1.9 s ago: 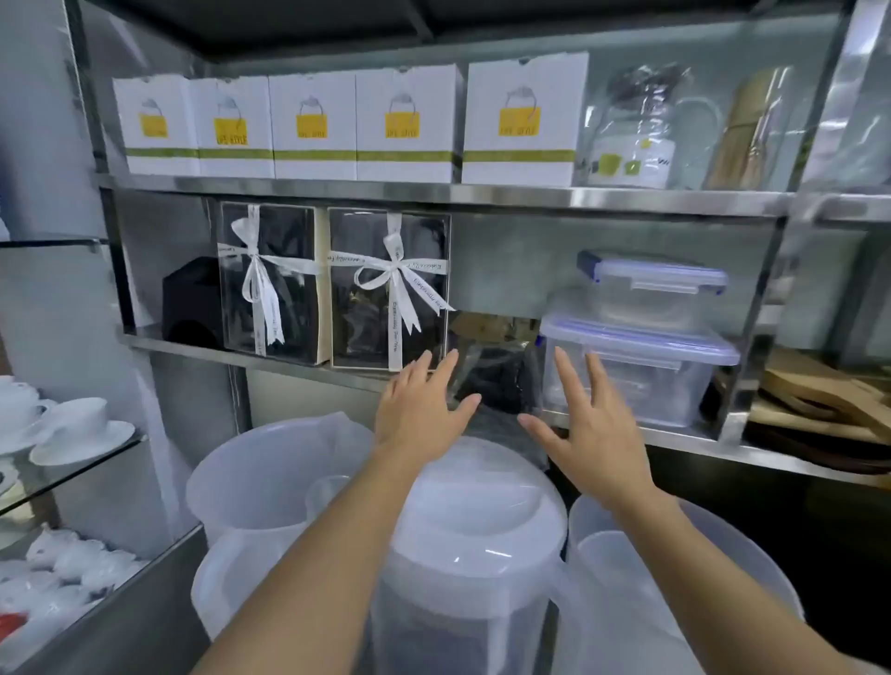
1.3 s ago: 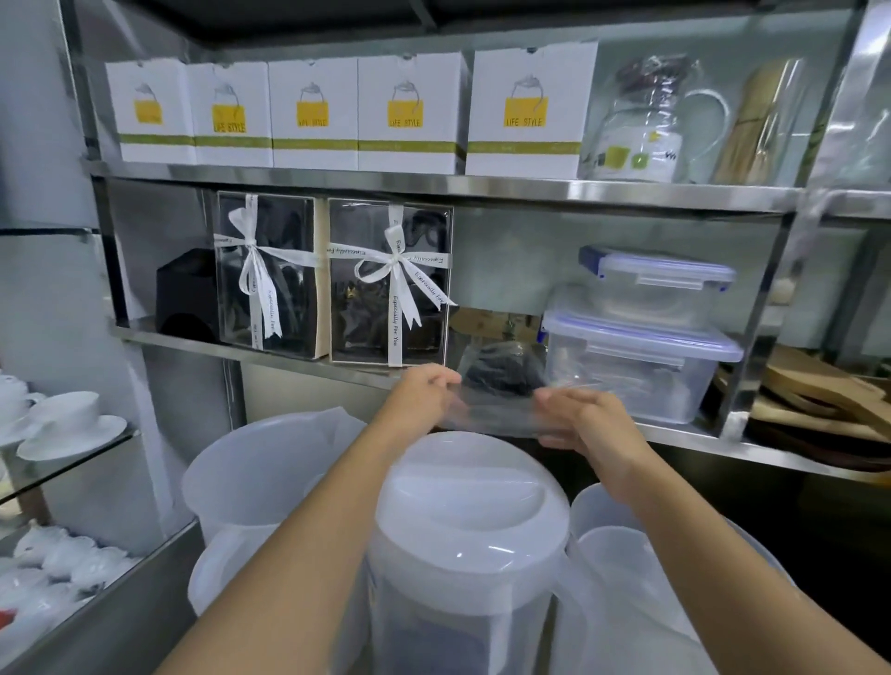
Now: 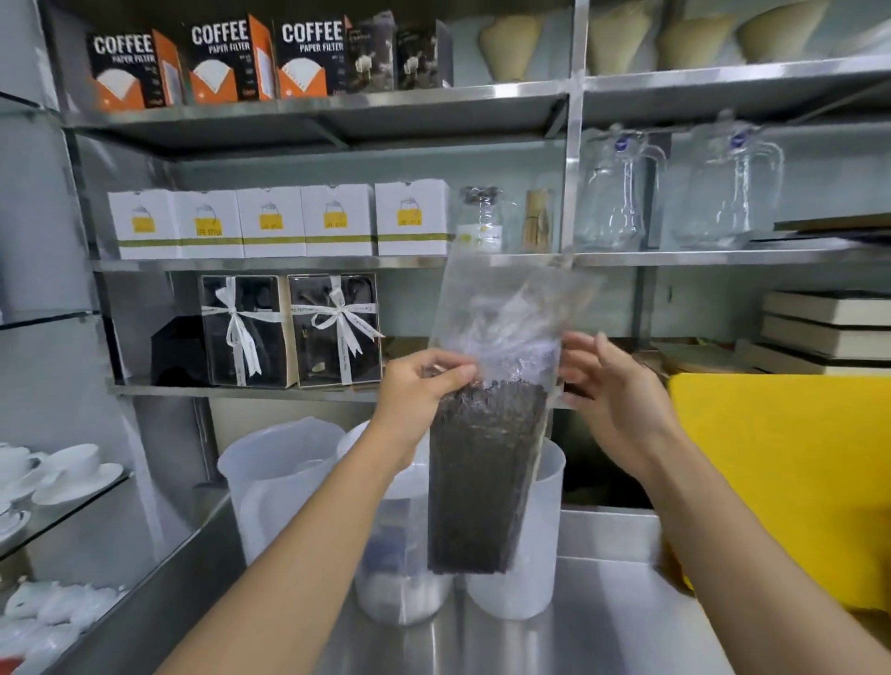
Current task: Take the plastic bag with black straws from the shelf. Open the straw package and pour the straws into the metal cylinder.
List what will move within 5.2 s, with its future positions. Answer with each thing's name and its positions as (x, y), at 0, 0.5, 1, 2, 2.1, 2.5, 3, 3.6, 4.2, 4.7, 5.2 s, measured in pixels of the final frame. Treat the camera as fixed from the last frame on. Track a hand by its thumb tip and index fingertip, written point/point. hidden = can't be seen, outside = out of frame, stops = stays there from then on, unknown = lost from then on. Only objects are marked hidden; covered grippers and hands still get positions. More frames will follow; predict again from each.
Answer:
clear plastic bag: (494, 397) (521, 515) (552, 601) (567, 666) (548, 640) (514, 577) (542, 568) (549, 547) (643, 522) (664, 496) (758, 529)
bundle of black straws: (480, 476) (532, 623) outside outside outside outside outside (608, 669) (655, 654) (671, 643) outside
left hand: (474, 370)/(475, 364) (471, 473)/(445, 447) (598, 639)/(543, 524) (502, 588)/(506, 591) (495, 574)/(501, 571) (485, 541)/(495, 534) (540, 559)/(463, 401) (551, 443)/(551, 453) (565, 425)/(507, 323) (516, 411)/(516, 410) (560, 445)/(562, 449)
right hand: (590, 335)/(553, 336) (559, 483)/(543, 497) (522, 573)/(574, 586) (616, 569)/(634, 568) (622, 556)/(654, 539) outside/(527, 576) (599, 583)/(593, 576) (636, 563)/(667, 481) (763, 601)/(738, 570) (795, 583)/(787, 576) outside

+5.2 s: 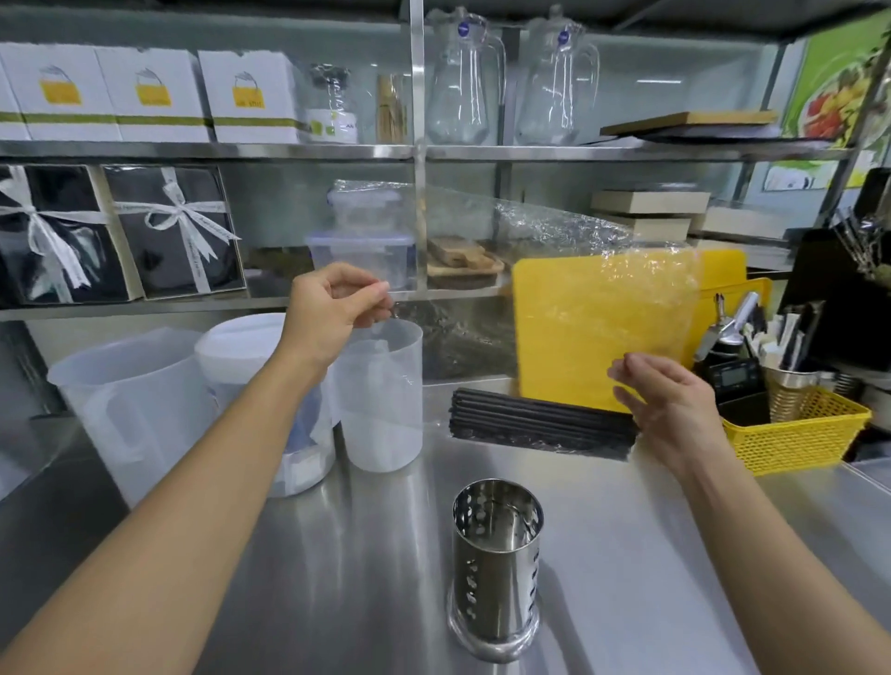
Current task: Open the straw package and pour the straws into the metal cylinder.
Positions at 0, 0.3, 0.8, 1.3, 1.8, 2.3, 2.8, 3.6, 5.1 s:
clear plastic bag: (518, 323) (558, 337) (632, 385) (622, 414) (586, 400) (574, 386) (584, 374) (572, 388) (476, 368)
bundle of black straws: (543, 425) (605, 444) (703, 507) (705, 525) (655, 505) (645, 474) (639, 465) (604, 478) (494, 510)
left hand: (384, 287)/(384, 286) (418, 309)/(421, 309) (469, 354)/(468, 357) (458, 411)/(453, 407) (438, 440)/(430, 433) (353, 407)/(353, 406) (513, 342)/(502, 322) (470, 354)/(473, 362) (368, 377)/(369, 378)
right hand: (640, 365)/(625, 356) (703, 365)/(694, 362) (840, 419)/(810, 413) (797, 419)/(786, 422) (720, 383)/(714, 387) (676, 340)/(673, 342) (660, 338)/(658, 338) (729, 411)/(709, 402) (619, 268)/(609, 268)

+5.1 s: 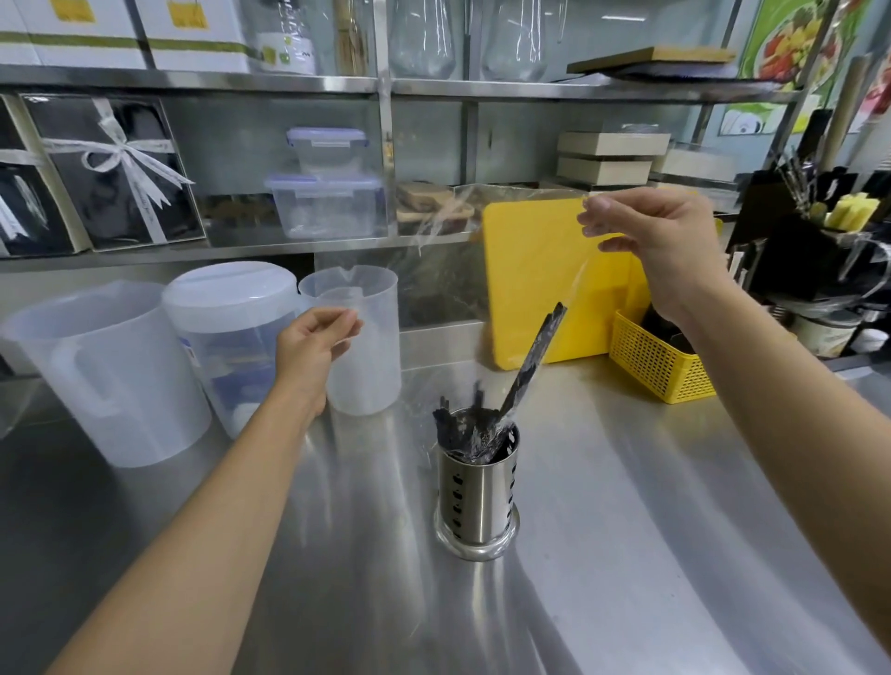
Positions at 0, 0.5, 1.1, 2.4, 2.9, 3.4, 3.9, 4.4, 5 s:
clear plastic bag: (459, 299) (453, 276) (444, 278) (438, 237) (439, 186) (426, 236) (435, 206) (529, 148) (672, 362)
left hand: (353, 315)/(355, 315) (350, 297)/(347, 294) (346, 302)/(335, 300) (332, 254)/(317, 245) (322, 195)/(303, 183) (321, 245)/(310, 234) (313, 218)/(311, 217) (394, 174)/(392, 172) (571, 320)/(572, 317)
right hand: (593, 196)/(584, 196) (571, 189)/(566, 191) (545, 266)/(541, 268) (565, 232)/(570, 232) (577, 181)/(579, 184) (555, 230)/(552, 237) (563, 191)/(561, 199) (652, 122)/(650, 131) (714, 290)/(718, 295)

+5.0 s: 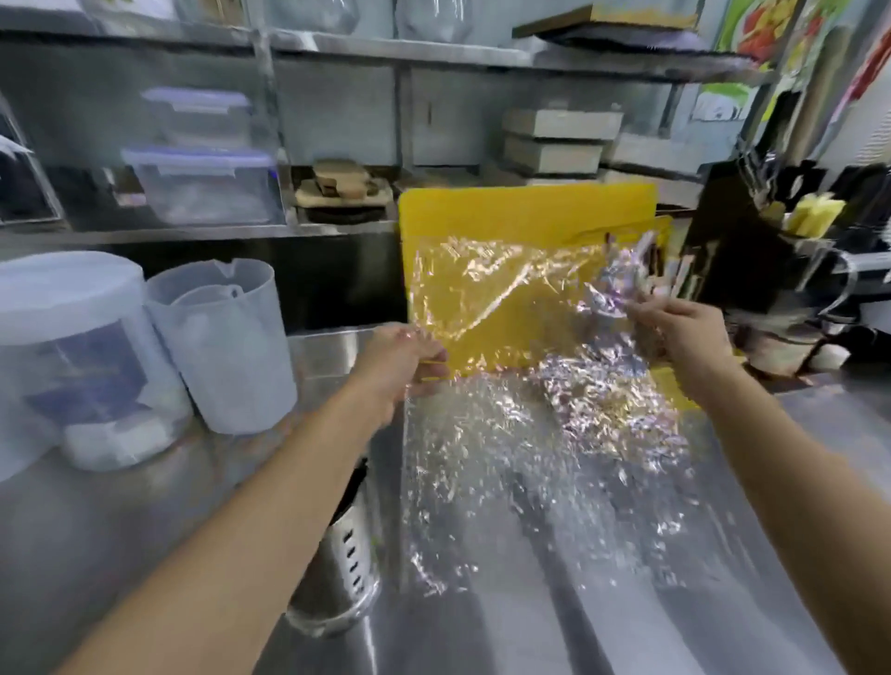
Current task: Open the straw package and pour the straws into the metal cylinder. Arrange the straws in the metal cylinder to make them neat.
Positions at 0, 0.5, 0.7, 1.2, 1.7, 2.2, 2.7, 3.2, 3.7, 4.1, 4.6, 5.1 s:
clear plastic bag: (546, 411) (582, 534) (579, 550) (565, 525) stops
bundle of black straws: (351, 487) (351, 487) (351, 487) (351, 487) (351, 487) (351, 487) (307, 493) (302, 480) stops
left hand: (440, 345)/(439, 342) (488, 482)/(475, 474) (488, 501)/(467, 492) (477, 458)/(469, 451) (277, 430)/(291, 426) (301, 548)/(244, 457) (315, 504)/(304, 455) (292, 453)/(300, 451) (289, 449)/(271, 409) (303, 440)/(288, 401) (303, 434)/(293, 414) (298, 428)/(290, 424)
right hand: (627, 310)/(629, 317) (616, 439)/(616, 446) (612, 466)/(618, 474) (582, 442)/(587, 439) (404, 425)/(401, 419) (273, 541)/(282, 483) (292, 504)/(306, 460) (281, 443)/(311, 445) (298, 436)/(306, 412) (309, 415)/(306, 408) (304, 423)/(301, 426) (303, 423)/(302, 429)

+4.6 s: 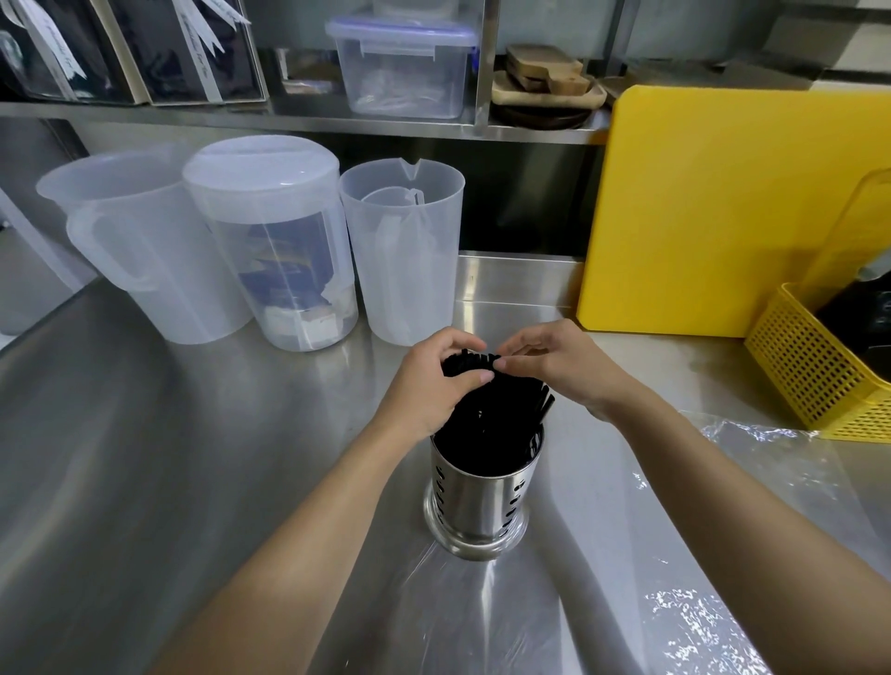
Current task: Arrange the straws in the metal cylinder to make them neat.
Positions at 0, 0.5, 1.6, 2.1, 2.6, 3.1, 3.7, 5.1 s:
pair of black straws: hidden hidden (498, 370) (485, 328) (515, 326) (580, 307) hidden hidden
left hand: (493, 371)/(492, 349) (491, 365)/(486, 360) (508, 314)/(509, 312) (411, 249)/(415, 250) (437, 285)/(437, 285) (479, 342)/(475, 328) (483, 371)/(479, 369) (363, 238)/(367, 244)
right hand: (496, 361)/(490, 362) (495, 360)/(492, 365) (486, 331)/(508, 325) (514, 343)/(477, 298) (503, 344)/(484, 317) (540, 286)/(557, 314) (496, 365)/(495, 359) (534, 315)/(508, 297)

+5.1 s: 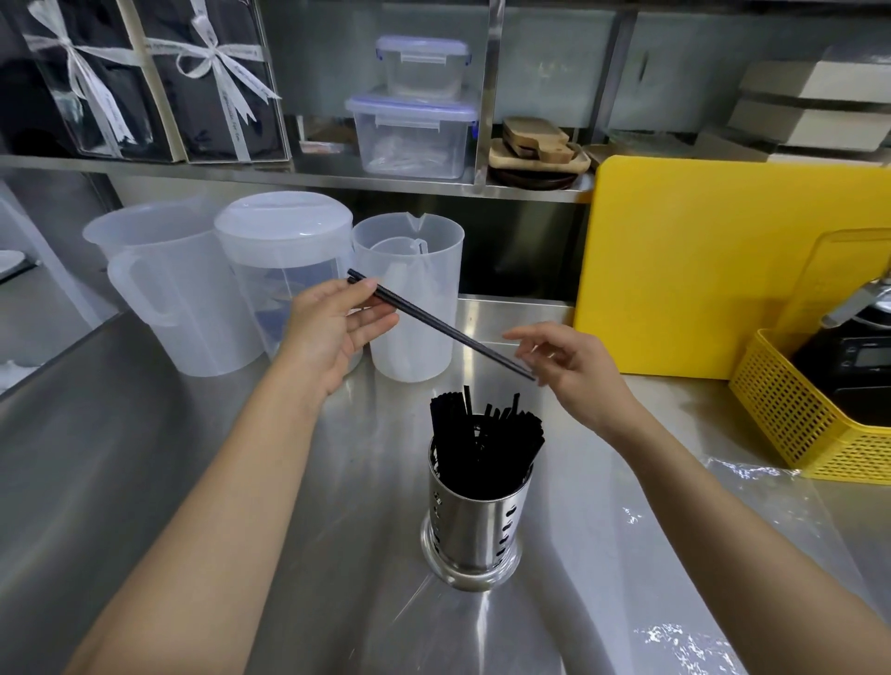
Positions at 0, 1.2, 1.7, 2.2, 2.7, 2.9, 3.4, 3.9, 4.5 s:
pair of black straws: hidden hidden hidden hidden (482, 388) (487, 370) (424, 306) (440, 336) (424, 352)
left hand: (375, 283)/(379, 289) (473, 413)/(464, 381) (471, 404)/(463, 373) (485, 408)/(467, 372) (490, 386)/(485, 367) (500, 366)/(501, 357) (390, 277)/(391, 277) (409, 321)/(409, 322) (395, 338)/(394, 338)
right hand: (524, 353)/(501, 336) (492, 382)/(494, 371) (468, 398)/(461, 388) (467, 395)/(455, 391) (475, 348)/(468, 345) (480, 316)/(478, 310) (509, 374)/(488, 328) (472, 363)/(474, 330) (482, 374)/(476, 339)

